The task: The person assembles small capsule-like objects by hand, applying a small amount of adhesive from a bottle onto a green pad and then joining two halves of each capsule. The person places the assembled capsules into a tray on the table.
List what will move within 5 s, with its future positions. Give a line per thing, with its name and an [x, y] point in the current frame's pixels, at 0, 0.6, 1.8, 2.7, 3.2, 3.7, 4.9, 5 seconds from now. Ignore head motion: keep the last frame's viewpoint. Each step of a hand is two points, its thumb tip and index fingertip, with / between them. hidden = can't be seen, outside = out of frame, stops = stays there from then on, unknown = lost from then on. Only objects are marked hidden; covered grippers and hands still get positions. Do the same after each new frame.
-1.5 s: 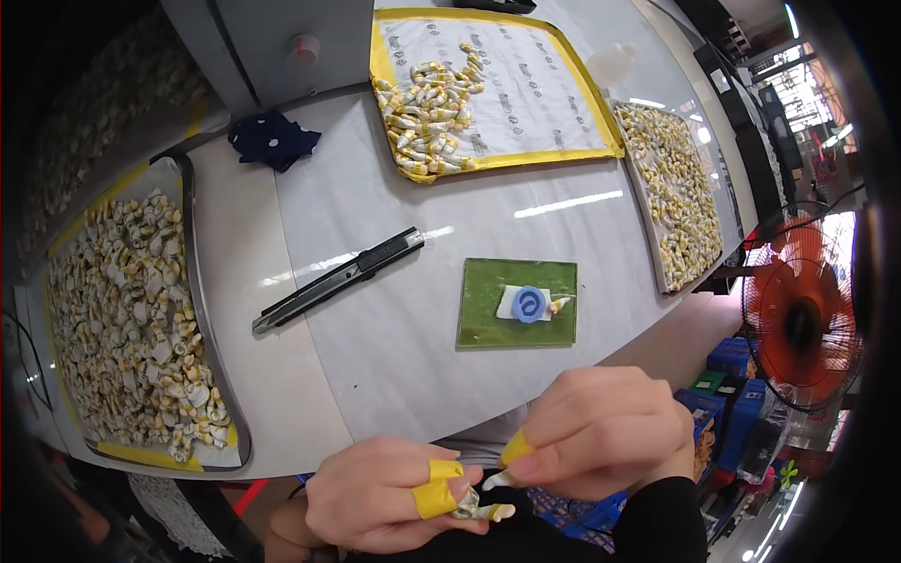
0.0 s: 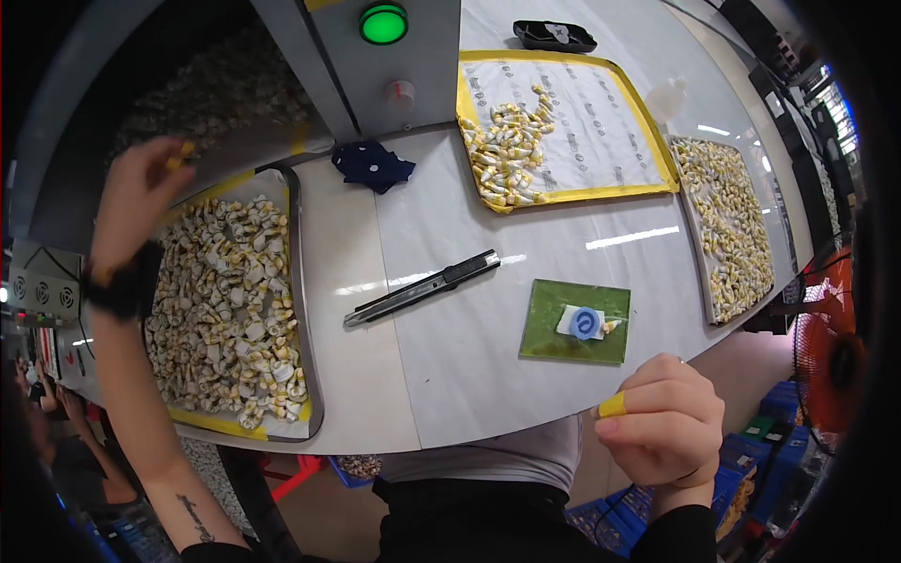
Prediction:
white and yellow molded body piece: hidden hidden [430, 417] [461, 451] [496, 466] [503, 478] [435, 456] [430, 458]
small white and yellow tapered piece: hidden hidden [617, 360] [561, 412] [509, 453] hidden [444, 466] [441, 467]
left hand: [187, 185]/[181, 161] [170, 318]/[209, 292] [397, 424]/[466, 399] [423, 476]/[488, 432] [467, 448]/[508, 465] [482, 455]/[517, 474] [422, 479]/[444, 428] [415, 482]/[441, 432]
right hand: [598, 418]/[603, 431] [614, 222]/[608, 208] [626, 363]/[615, 349] [608, 346]/[602, 337] [539, 456]/[526, 439] [530, 461]/[521, 442] [709, 257]/[710, 246] [713, 257]/[714, 245]

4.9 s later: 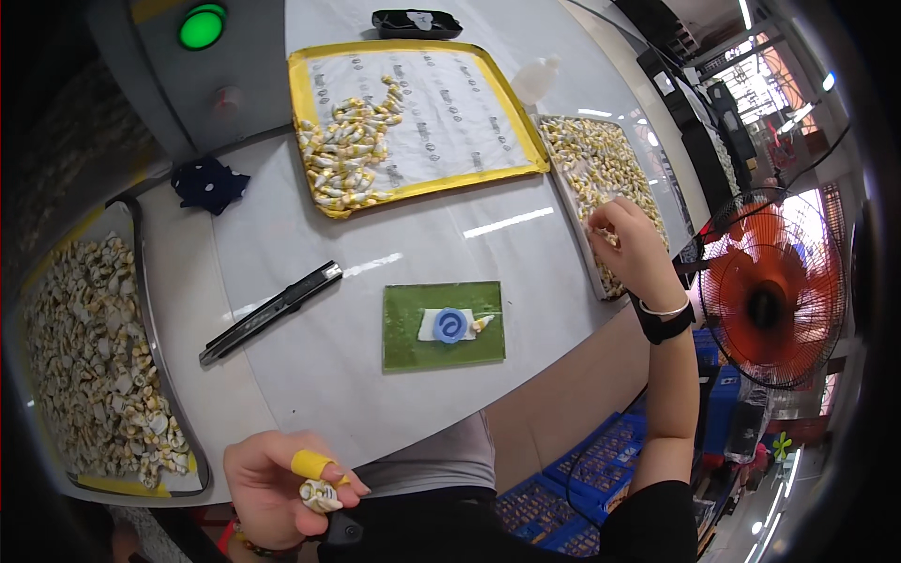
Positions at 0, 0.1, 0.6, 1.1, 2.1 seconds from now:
white and yellow molded body piece: [318, 495] [315, 497] [331, 512] [341, 514] [403, 520]
small white and yellow tapered piece: [331, 504] [329, 506] [352, 525] [368, 529] [426, 530]
small white and yellow tapered piece: [610, 236] [615, 239] hidden hidden [409, 510]
left hand: [309, 524]/[323, 462] [304, 527]/[321, 466] [340, 545]/[325, 479] [377, 543]/[346, 489] [408, 525]/[399, 513]
right hand: [595, 233]/[595, 223] [599, 233]/[600, 221] [493, 337]/[485, 329] [488, 342]/[478, 338] [423, 505]/[434, 503]

